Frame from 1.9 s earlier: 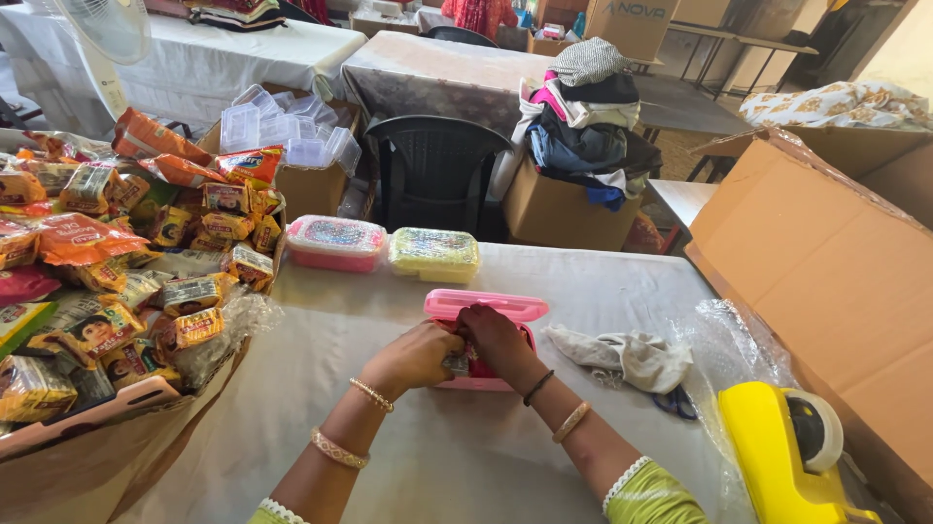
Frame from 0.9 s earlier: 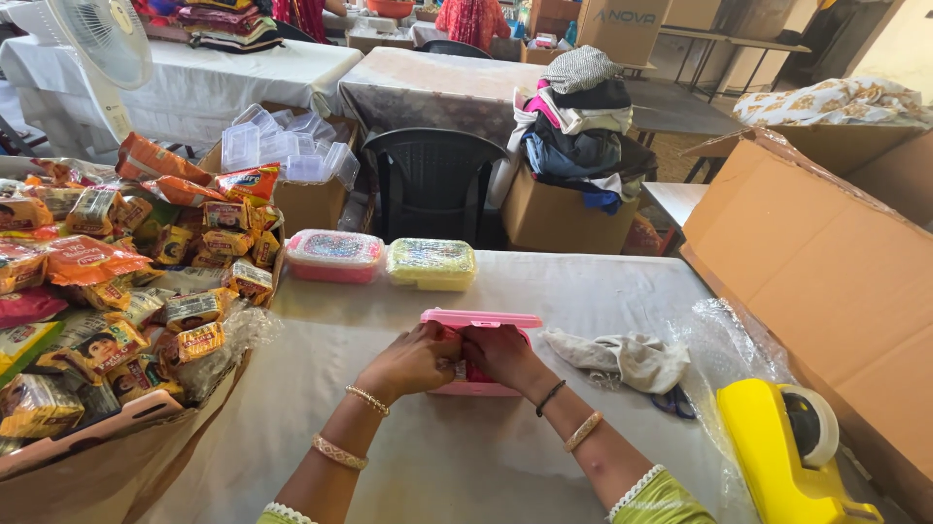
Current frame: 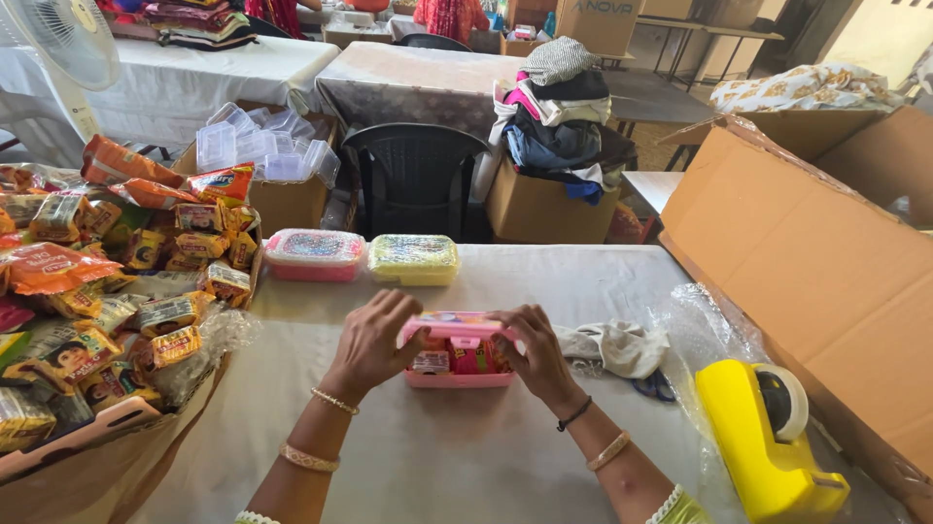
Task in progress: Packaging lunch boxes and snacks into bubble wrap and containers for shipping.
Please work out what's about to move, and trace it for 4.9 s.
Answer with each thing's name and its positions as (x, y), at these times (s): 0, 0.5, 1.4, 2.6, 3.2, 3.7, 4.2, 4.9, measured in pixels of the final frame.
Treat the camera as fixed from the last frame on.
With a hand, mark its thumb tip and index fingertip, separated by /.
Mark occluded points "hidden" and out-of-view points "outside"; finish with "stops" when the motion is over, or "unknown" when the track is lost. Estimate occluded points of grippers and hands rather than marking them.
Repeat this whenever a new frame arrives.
pink lunch box with cartoon lid: (458, 351) (465, 352) (460, 348) (467, 355) (500, 364) (489, 365) (453, 304) (453, 308)
off-white cloth: (612, 348) (612, 348) (612, 348) (548, 320) (553, 300) (541, 292) (452, 325) (480, 363)
left hand: (429, 332)/(417, 314) (438, 394)/(454, 333) (442, 384)/(452, 334) (449, 345)/(425, 319) (494, 368)/(480, 333) (483, 354)/(468, 333) (397, 323)/(419, 321) (421, 324)/(411, 314)
right hand: (490, 337)/(494, 326) (486, 383)/(482, 360) (476, 384)/(486, 356) (559, 320)/(559, 309) (525, 318)/(524, 313) (514, 325)/(514, 313) (445, 397)/(423, 372) (502, 338)/(480, 331)

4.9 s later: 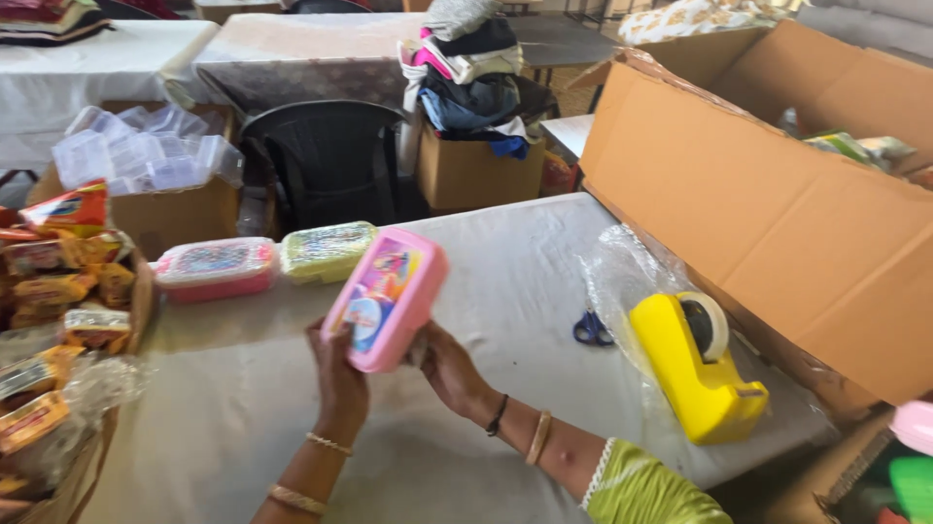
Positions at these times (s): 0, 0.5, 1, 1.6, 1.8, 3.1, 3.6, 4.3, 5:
pink lunch box with cartoon lid: (385, 298) (375, 337) (377, 332) (367, 327) stops
off-white cloth: (417, 351) (501, 351) (520, 357) stops
clear bubble wrap sheet: (634, 284) (634, 284) (634, 284) (638, 282) (625, 284) (570, 276) (413, 298) (375, 348) (392, 440)
left hand: (343, 326)/(334, 316) (326, 329)/(323, 323) (415, 338)/(410, 322) (628, 346)/(640, 326) (619, 335)/(623, 328) (514, 325)/(500, 332) (345, 372)/(348, 373) (279, 458)/(276, 421) (130, 427)/(117, 426)
right hand: (432, 323)/(409, 320) (490, 322)/(506, 323) (729, 364)/(781, 353) (704, 386)/(759, 372) (727, 390)/(777, 387) (620, 389)/(692, 361) (567, 281)/(565, 274) (513, 324)/(499, 308) (468, 302)/(475, 310)

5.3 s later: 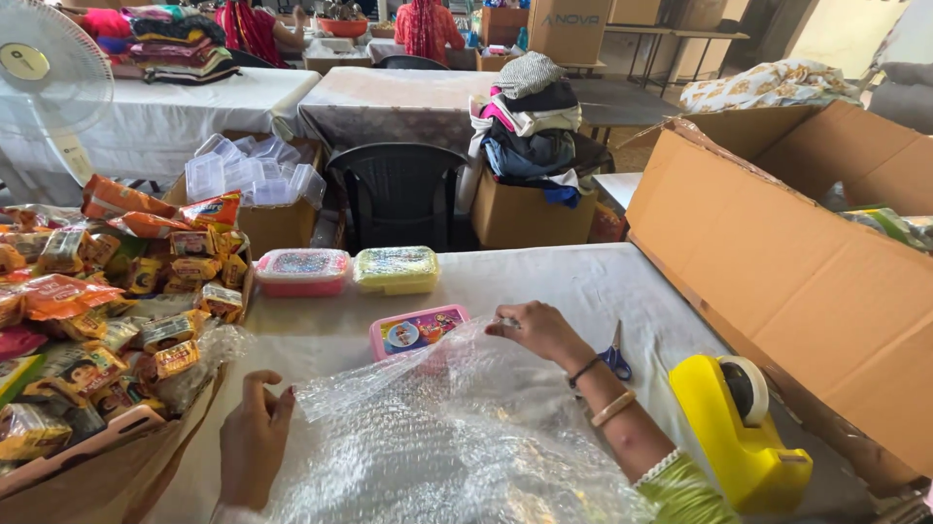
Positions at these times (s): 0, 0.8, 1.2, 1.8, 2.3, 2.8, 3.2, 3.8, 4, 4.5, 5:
clear bubble wrap sheet: (445, 434) (439, 457) (439, 457) (434, 458) (436, 453) (410, 450) (388, 448) (440, 435) (435, 434) (444, 427) (448, 376)
left hand: (289, 390)/(276, 386) (316, 425)/(322, 412) (421, 484)/(418, 435) (416, 475)/(409, 446) (429, 447)/(423, 441) (377, 424)/(381, 426) (378, 434)/(385, 437) (396, 454)/(388, 454) (394, 432)/(384, 411) (502, 356)/(484, 337) (394, 281)/(391, 292)
right hand: (485, 332)/(501, 326) (505, 378)/(505, 360) (489, 385)/(490, 359) (494, 367)/(495, 357) (507, 351)/(500, 341) (535, 411)/(492, 384) (505, 392)/(493, 391) (530, 336)/(525, 335) (515, 345)/(516, 347) (510, 345)/(520, 339) (528, 360)/(499, 321)

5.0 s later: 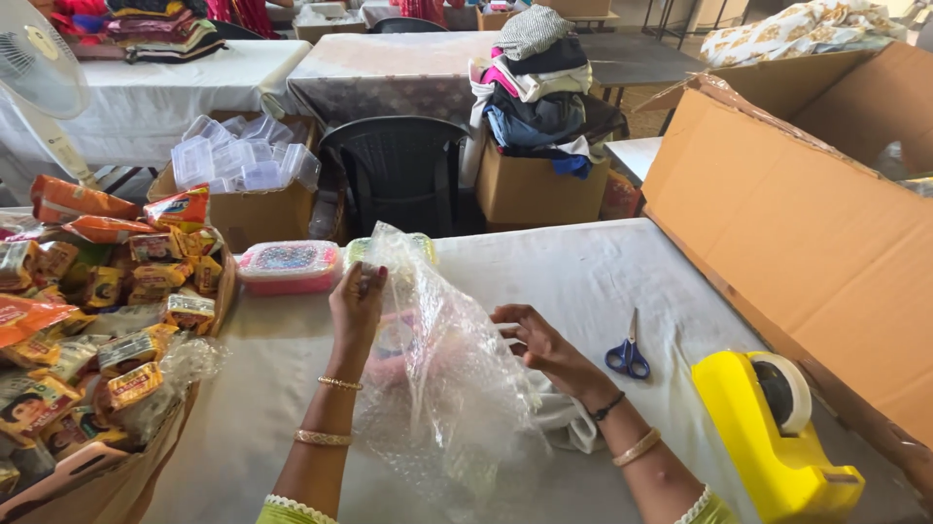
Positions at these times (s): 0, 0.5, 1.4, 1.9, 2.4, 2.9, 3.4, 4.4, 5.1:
clear bubble wrap sheet: (445, 371) (445, 358) (436, 358) (440, 359) (441, 362) (474, 373) (475, 371) (467, 364) (461, 368)
left hand: (384, 271)/(382, 282) (364, 268)/(358, 285) (356, 273)/(357, 280) (342, 276)/(345, 276) (360, 278)/(364, 275) (386, 282)/(387, 287) (395, 299)/(385, 271) (381, 292)/(385, 263) (369, 297)/(369, 252)
right hand: (527, 357)/(497, 313) (512, 333)/(508, 321) (521, 360)/(499, 315) (508, 373)/(496, 318) (500, 389)/(500, 344) (561, 291)/(551, 278) (592, 284)/(575, 282) (610, 270)/(569, 282) (566, 291)/(552, 282)

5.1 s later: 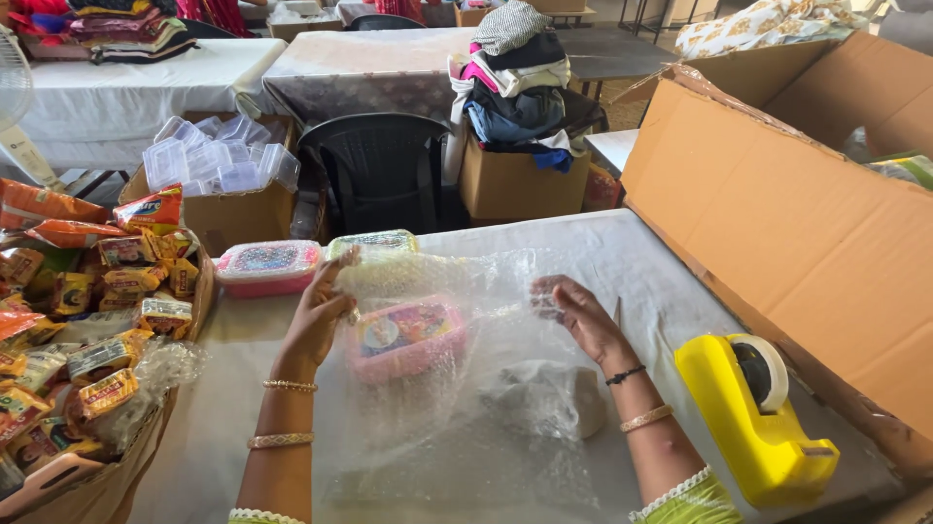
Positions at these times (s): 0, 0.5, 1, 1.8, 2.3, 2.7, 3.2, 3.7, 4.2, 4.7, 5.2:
clear bubble wrap sheet: (452, 371) (445, 343) (444, 338) (446, 341) (441, 334) (448, 319) (454, 336) (452, 338) (447, 339) (447, 328) (462, 331)
left hand: (355, 301)/(354, 255) (340, 294)/(326, 238) (351, 289)/(330, 232) (341, 299)/(324, 232) (344, 298)/(324, 233) (342, 295)/(326, 237) (344, 300)/(332, 243) (346, 302)/(328, 245) (346, 302)/(331, 239) (342, 298)/(319, 236) (342, 283)/(329, 240)
right hand: (555, 289)/(542, 281) (554, 289)/(544, 269) (550, 295)/(547, 287) (545, 303)/(545, 290) (538, 304)/(533, 291) (545, 295)/(542, 285) (541, 294)/(546, 290) (546, 289)/(565, 291) (562, 280)/(559, 279) (553, 290)/(533, 280) (588, 276)/(556, 265)

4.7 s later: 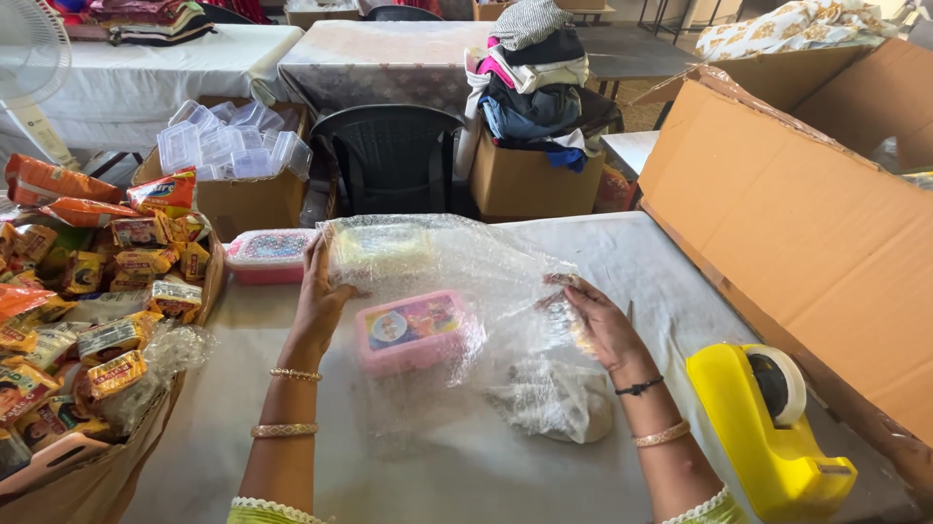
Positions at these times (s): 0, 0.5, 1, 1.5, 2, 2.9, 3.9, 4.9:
clear bubble wrap sheet: (459, 323) (474, 327) (479, 355) (475, 384) (463, 387) (441, 377) (445, 330) (516, 333)
left hand: (355, 288)/(335, 225) (356, 274)/(344, 229) (354, 272)/(357, 256) (365, 298)/(380, 271) (362, 307)/(383, 277) (325, 278)/(344, 245) (308, 246)/(308, 220) (414, 323)/(413, 271)
right hand: (567, 290)/(547, 278) (604, 277)/(572, 265) (558, 290)/(607, 252) (590, 292)/(582, 285) (573, 308)/(565, 310) (568, 312)/(590, 295) (553, 291)/(551, 273) (604, 183)/(615, 192)

